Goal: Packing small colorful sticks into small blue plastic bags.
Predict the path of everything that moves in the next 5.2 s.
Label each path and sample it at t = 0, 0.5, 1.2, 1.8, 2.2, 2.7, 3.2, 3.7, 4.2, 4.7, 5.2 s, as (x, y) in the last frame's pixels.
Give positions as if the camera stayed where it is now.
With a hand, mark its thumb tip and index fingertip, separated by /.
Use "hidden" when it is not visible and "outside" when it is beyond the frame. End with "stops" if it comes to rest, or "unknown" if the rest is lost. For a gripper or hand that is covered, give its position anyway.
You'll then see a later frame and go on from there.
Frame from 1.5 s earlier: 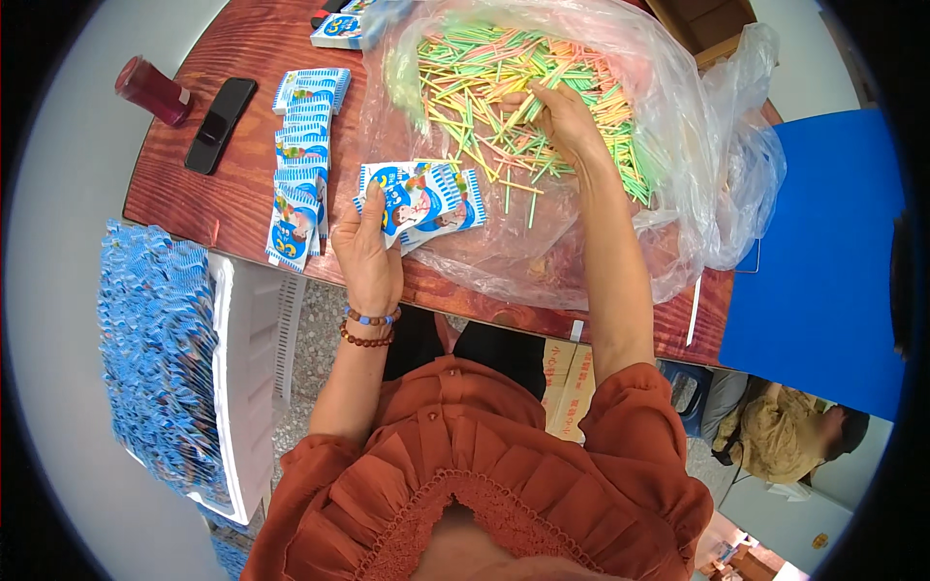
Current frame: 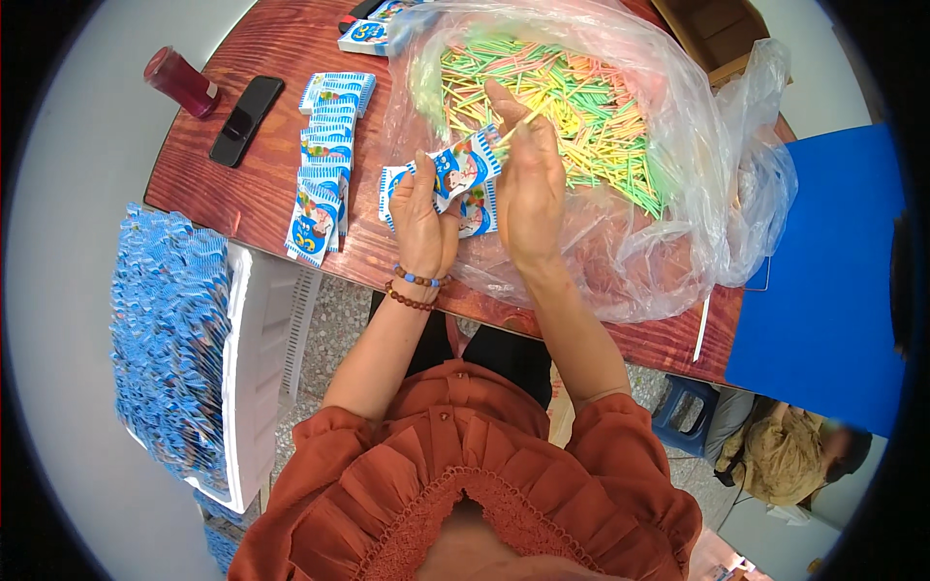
small blue and white printed bag: (456, 168) (457, 155) (393, 161) (322, 228) stops
small blue and white printed bag: (475, 211) (475, 211) (475, 211) (475, 211) (458, 206) (446, 181) (441, 197) (446, 195) (434, 195) stops
left hand: (419, 155)/(441, 162) (412, 149)/(445, 139) (349, 168)/(372, 146) (341, 240)/(289, 220) (405, 223)/(382, 197) (436, 177)/(436, 173) (423, 186)/(433, 186) (417, 183)/(440, 185) (414, 188)/(434, 188) (405, 185)/(428, 183) (402, 183)/(424, 183)
right hand: (515, 131)/(489, 103) (512, 116)/(485, 80) (437, 161)/(424, 150) (384, 175)/(387, 168) (481, 192)/(490, 186) (474, 177)/(469, 175) (492, 187)/(485, 184) (479, 230)/(467, 201) (568, 115)/(566, 112) (529, 101)/(521, 90) (548, 66)/(545, 69)

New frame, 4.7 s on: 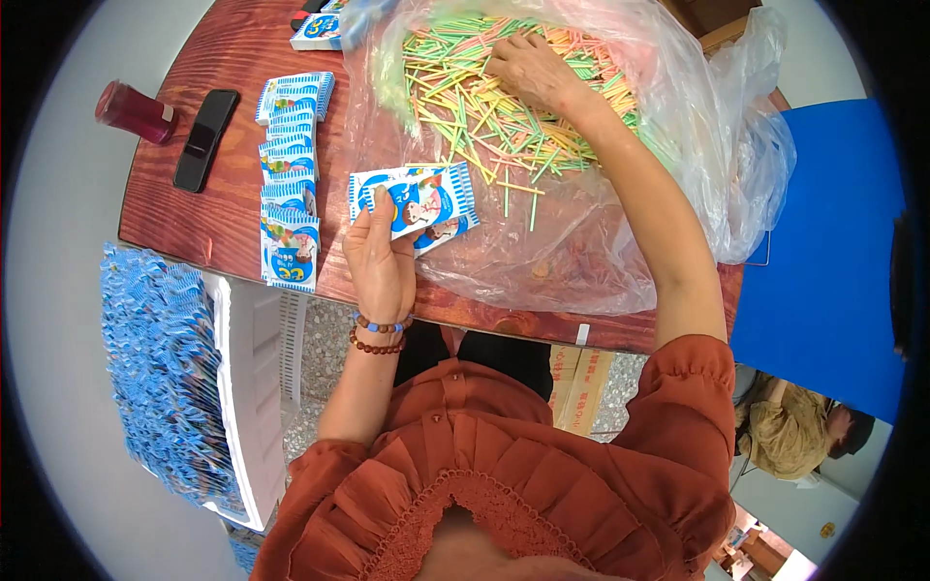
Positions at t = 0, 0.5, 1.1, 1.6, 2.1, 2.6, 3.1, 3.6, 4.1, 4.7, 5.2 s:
small blue and white printed bag: (404, 200) (406, 196) (419, 184) (414, 191) (410, 173) (385, 178) (383, 178) (399, 185) (377, 185) (314, 205) (269, 238)
bunch of colorful sticks: hidden (541, 38) (553, 101) (508, 146) hidden hidden hidden hidden hidden hidden hidden
few yellow sticks: hidden hidden hidden hidden hidden hidden (476, 150) (510, 110) hidden hidden hidden
left hand: (375, 194)/(400, 189) (372, 192)/(396, 189) (389, 174)/(417, 174) (390, 177)/(413, 167) (377, 167)/(408, 150) (348, 184)/(378, 169) (346, 187)/(374, 170) (366, 181)/(395, 167) (351, 184)/(379, 161) (314, 188)/(350, 154) (281, 232)/(294, 194)
right hand: (507, 81)/(497, 70) (525, 42)/(521, 46) (553, 77)/(501, 86) (511, 129)/(478, 102) (516, 117)/(495, 95) (518, 182)/(511, 171) (481, 161)/(495, 158) (499, 123)/(500, 126) (429, 152)/(430, 134) (395, 169)/(385, 150) (355, 170)/(355, 167)

